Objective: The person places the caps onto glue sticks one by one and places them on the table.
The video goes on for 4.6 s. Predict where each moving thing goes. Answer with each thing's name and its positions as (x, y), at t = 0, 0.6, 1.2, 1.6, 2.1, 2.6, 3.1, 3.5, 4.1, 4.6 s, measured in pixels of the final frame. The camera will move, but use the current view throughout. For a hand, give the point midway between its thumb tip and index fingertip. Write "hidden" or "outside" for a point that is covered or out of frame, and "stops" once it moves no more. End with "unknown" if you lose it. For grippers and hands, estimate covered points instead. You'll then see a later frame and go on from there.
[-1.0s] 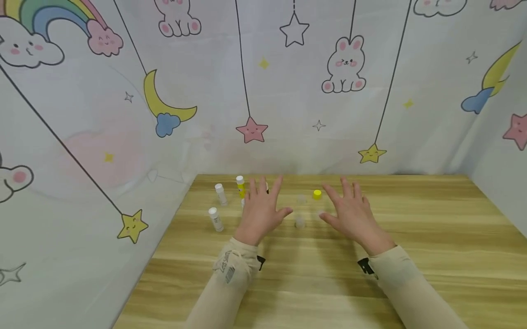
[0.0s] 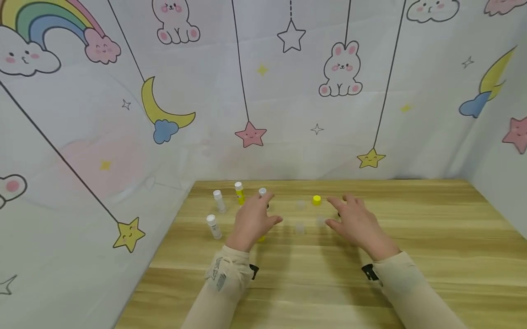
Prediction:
large yellow glue stick: (262, 240) (262, 240) (262, 240) (262, 240) (262, 240) (263, 232) (259, 233) (256, 233) (251, 230) (252, 222)
left hand: (274, 206) (268, 213) (263, 216) (261, 217) (258, 222) (258, 230) (258, 233) (258, 234) (257, 231) (256, 224)
right hand: (322, 208) (323, 211) (324, 217) (324, 219) (330, 224) (337, 230) (336, 232) (335, 233) (335, 234) (335, 229)

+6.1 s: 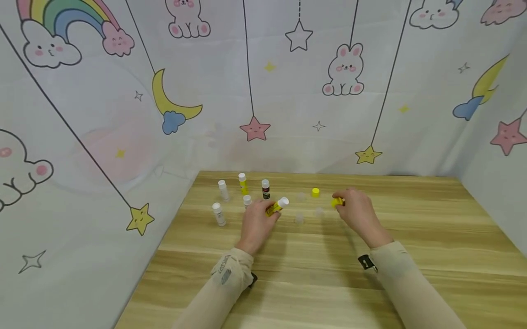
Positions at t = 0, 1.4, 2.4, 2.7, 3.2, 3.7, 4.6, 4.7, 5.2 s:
large yellow glue stick: (277, 207) (285, 207) (289, 206) stops
large yellow glue stick cap: (337, 202) (326, 196) (320, 196) (318, 196) (316, 196) (312, 197) (306, 200) stops
left hand: (274, 207) (282, 208) stops
right hand: (329, 201) (319, 195) (314, 194) (312, 194) (309, 195) (306, 196) (300, 199) stops

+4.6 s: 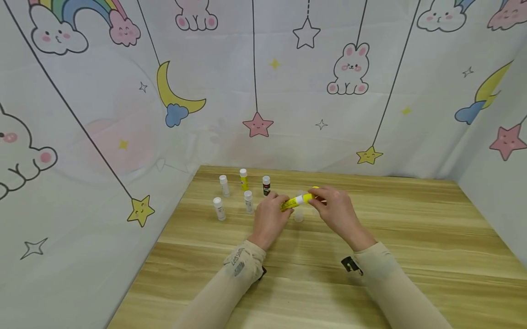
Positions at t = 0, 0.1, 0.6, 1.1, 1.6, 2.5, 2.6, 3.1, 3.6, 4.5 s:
large yellow glue stick: (291, 203) (291, 203) (291, 204) (292, 204) (292, 204) (293, 206) (293, 206) (296, 207) (302, 205) (297, 208)

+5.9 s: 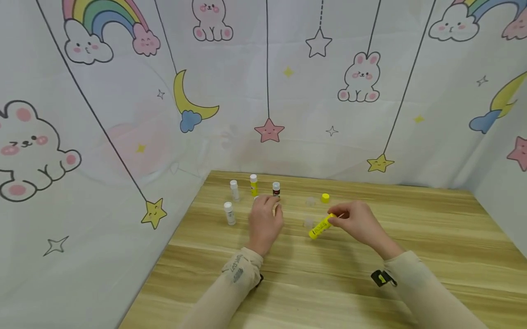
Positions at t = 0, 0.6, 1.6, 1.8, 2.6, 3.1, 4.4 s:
large yellow glue stick: (319, 228) (331, 232) (351, 230) (355, 230) (371, 230) (381, 232) (402, 235)
large yellow glue stick cap: (330, 218) (341, 221) (361, 219) (364, 219) (381, 220) (391, 221) (412, 224)
left hand: (275, 201) (268, 198) (263, 194) (262, 194) (260, 196) (258, 200) (258, 204)
right hand: (322, 216) (332, 219) (350, 216) (354, 216) (371, 217) (380, 218) (399, 222)

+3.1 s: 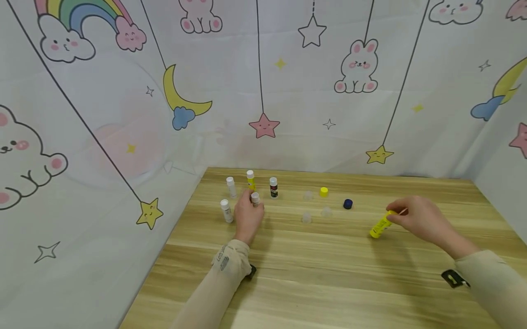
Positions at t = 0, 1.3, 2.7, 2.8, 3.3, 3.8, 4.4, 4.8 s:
large yellow glue stick: (380, 227) (403, 231) (432, 236) (434, 235) (439, 230) (439, 227) (439, 228) (445, 229)
large yellow glue stick cap: (390, 216) (412, 218) (441, 222) (442, 222) (447, 218) (450, 217) (450, 216) hidden
right hand: (380, 213) (398, 216) (426, 221) (428, 221) (434, 217) (440, 216) (439, 213) (435, 208)

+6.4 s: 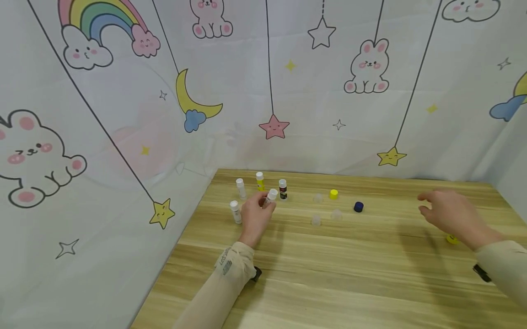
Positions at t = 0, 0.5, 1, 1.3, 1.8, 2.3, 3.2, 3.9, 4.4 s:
right hand: (411, 204) (400, 204) (387, 205) (381, 206) (372, 205) (362, 207) (349, 207) (341, 208) (336, 208)

